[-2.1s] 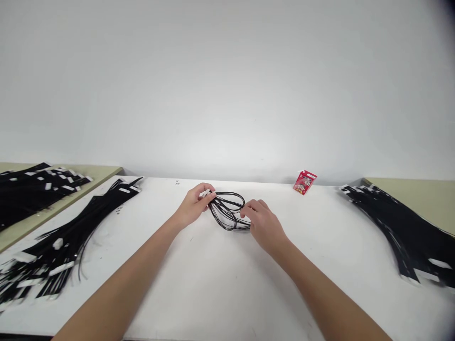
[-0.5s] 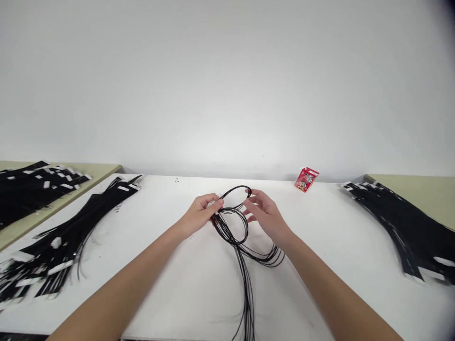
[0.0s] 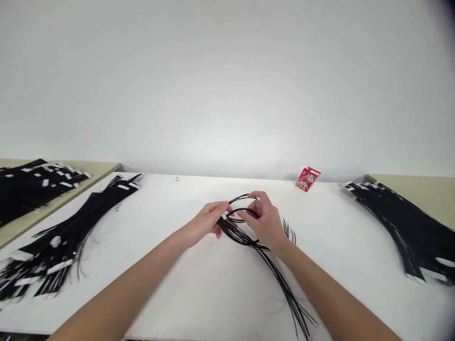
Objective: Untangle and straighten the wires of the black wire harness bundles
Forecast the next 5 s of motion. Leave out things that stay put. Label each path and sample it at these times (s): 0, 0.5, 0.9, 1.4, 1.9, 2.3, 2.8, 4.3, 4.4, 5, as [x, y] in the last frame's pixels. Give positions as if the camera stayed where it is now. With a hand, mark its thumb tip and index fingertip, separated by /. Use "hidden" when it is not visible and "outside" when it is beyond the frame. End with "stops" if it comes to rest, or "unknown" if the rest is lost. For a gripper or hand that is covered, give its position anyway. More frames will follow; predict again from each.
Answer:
black wire harness with white connectors: [242, 229] [239, 222] [237, 216] [239, 220] [238, 212] [241, 221] [241, 226] [243, 229] [243, 230] [247, 237]
left hand: [231, 200]/[232, 214] [228, 202]/[235, 210] [227, 200]/[233, 208] [228, 200]/[237, 207] [223, 197]/[233, 206] [221, 197]/[234, 206] [221, 197]/[235, 207] [224, 199]/[236, 208] [225, 200]/[236, 209] [228, 200]/[229, 221]
right hand: [241, 212]/[248, 199] [238, 217]/[244, 220] [232, 226]/[240, 227] [241, 212]/[243, 217] [238, 213]/[238, 225] [241, 207]/[237, 214] [231, 219]/[234, 219] [277, 193]/[261, 190] [282, 191]/[262, 182] [283, 180]/[280, 171]

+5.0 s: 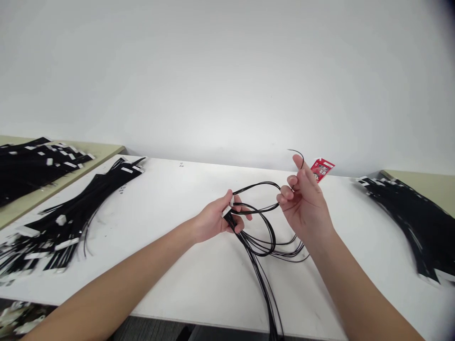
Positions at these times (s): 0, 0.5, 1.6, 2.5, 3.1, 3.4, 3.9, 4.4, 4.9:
black wire harness with white connectors: [255, 227] [253, 232] [254, 236] [249, 219] [250, 220] [251, 220] [253, 221] [252, 223] [253, 225]
left hand: [234, 188]/[235, 210] [237, 192]/[235, 213] [236, 192]/[236, 216] [228, 184]/[233, 201] [232, 188]/[237, 203] [234, 188]/[236, 206] [233, 186]/[235, 203] [233, 188]/[241, 204] [232, 189]/[251, 200]
right hand: [300, 169]/[295, 159] [305, 173]/[302, 172] [256, 201]/[256, 204] [245, 211]/[251, 214] [243, 214]/[242, 219] [249, 205]/[249, 206] [310, 163]/[302, 168] [259, 198]/[264, 208] [258, 202]/[265, 213]

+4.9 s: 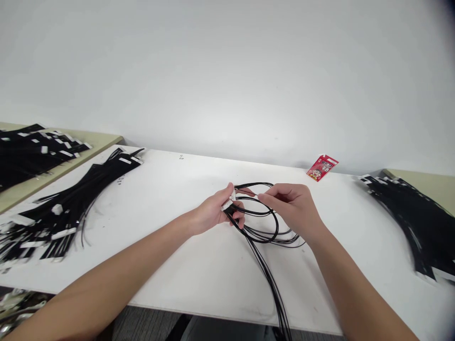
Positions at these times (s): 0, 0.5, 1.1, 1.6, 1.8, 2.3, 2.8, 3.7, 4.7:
black wire harness with white connectors: [255, 220] [255, 223] [255, 225] [255, 213] [253, 202] [255, 195] [256, 200] [256, 196] [259, 217]
left hand: [234, 182]/[252, 195] [235, 185]/[255, 196] [240, 190]/[257, 197] [232, 177]/[252, 185] [225, 171]/[246, 175] [224, 173]/[248, 176] [226, 175]/[251, 181] [223, 172]/[243, 178] [234, 182]/[257, 196]
right hand: [260, 196]/[267, 208] [260, 193]/[266, 206] [254, 196]/[254, 206] [292, 170]/[287, 171] [267, 184]/[267, 184] [245, 197]/[240, 198] [245, 203]/[239, 200] [289, 186]/[282, 185] [274, 190]/[270, 193]

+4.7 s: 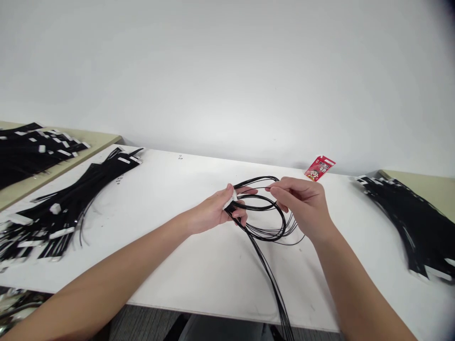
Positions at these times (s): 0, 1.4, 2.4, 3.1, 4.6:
black wire harness with white connectors: [257, 216] [257, 227] [252, 199] [254, 197] [258, 212]
left hand: [233, 182]/[255, 196] [241, 192]/[262, 207] [227, 174]/[246, 178] [228, 177]/[249, 179] [232, 181]/[252, 190]
right hand: [272, 190]/[268, 193] [258, 201]/[252, 202] [248, 199]/[256, 204] [245, 199]/[242, 202] [326, 159]/[316, 159]

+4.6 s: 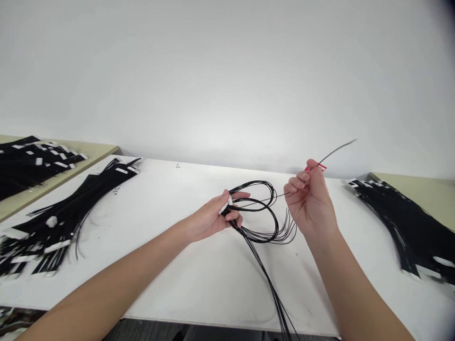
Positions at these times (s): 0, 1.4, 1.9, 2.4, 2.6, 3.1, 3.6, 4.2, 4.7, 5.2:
black wire harness with white connectors: [253, 218] [252, 219] [251, 225] [254, 214] [254, 204] [248, 194] [243, 201] [243, 202] [246, 203] [250, 213]
left hand: [228, 188]/[247, 197] [236, 200]/[252, 197] [237, 200]/[256, 213] [226, 189]/[249, 191] [223, 186]/[247, 189] [218, 183]/[241, 184] [215, 181]/[237, 189] [215, 182]/[233, 193] [219, 182]/[236, 194] [230, 188]/[245, 204]
right hand: [312, 166]/[304, 166] [262, 201]/[268, 210] [249, 203]/[247, 207] [289, 175]/[284, 178] [258, 190]/[258, 192] [236, 205]/[240, 212] [228, 221]/[229, 227] [238, 214]/[238, 216] [293, 188]/[283, 190] [307, 169]/[294, 178]

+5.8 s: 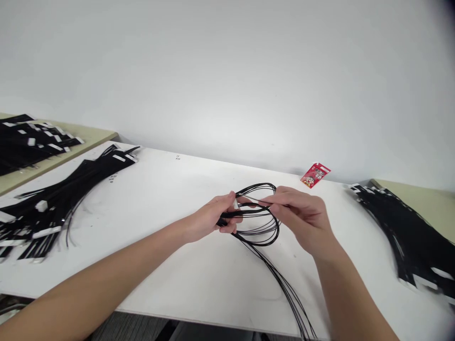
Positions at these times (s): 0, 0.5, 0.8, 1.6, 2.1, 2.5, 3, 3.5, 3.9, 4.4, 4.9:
black wire harness with white connectors: [252, 221] [257, 229] [257, 229] [255, 229] [248, 205] [247, 207] [248, 209] [250, 203] [253, 210] [254, 216] [255, 218]
left hand: [239, 192]/[255, 206] [244, 198]/[247, 235] [242, 197]/[231, 233] [239, 194]/[241, 233] [225, 177]/[248, 183] [227, 179]/[247, 186] [227, 178]/[247, 187] [227, 179]/[247, 187] [232, 184]/[251, 196] [235, 189]/[257, 199] [238, 193]/[260, 202]
right hand: [275, 205]/[265, 202] [267, 203]/[258, 209] [266, 203]/[257, 206] [262, 202]/[254, 201] [251, 196]/[252, 203] [234, 217]/[231, 221] [236, 215]/[235, 219] [265, 188]/[265, 196] [313, 170]/[302, 169] [271, 199]/[272, 206] [270, 203]/[272, 210]

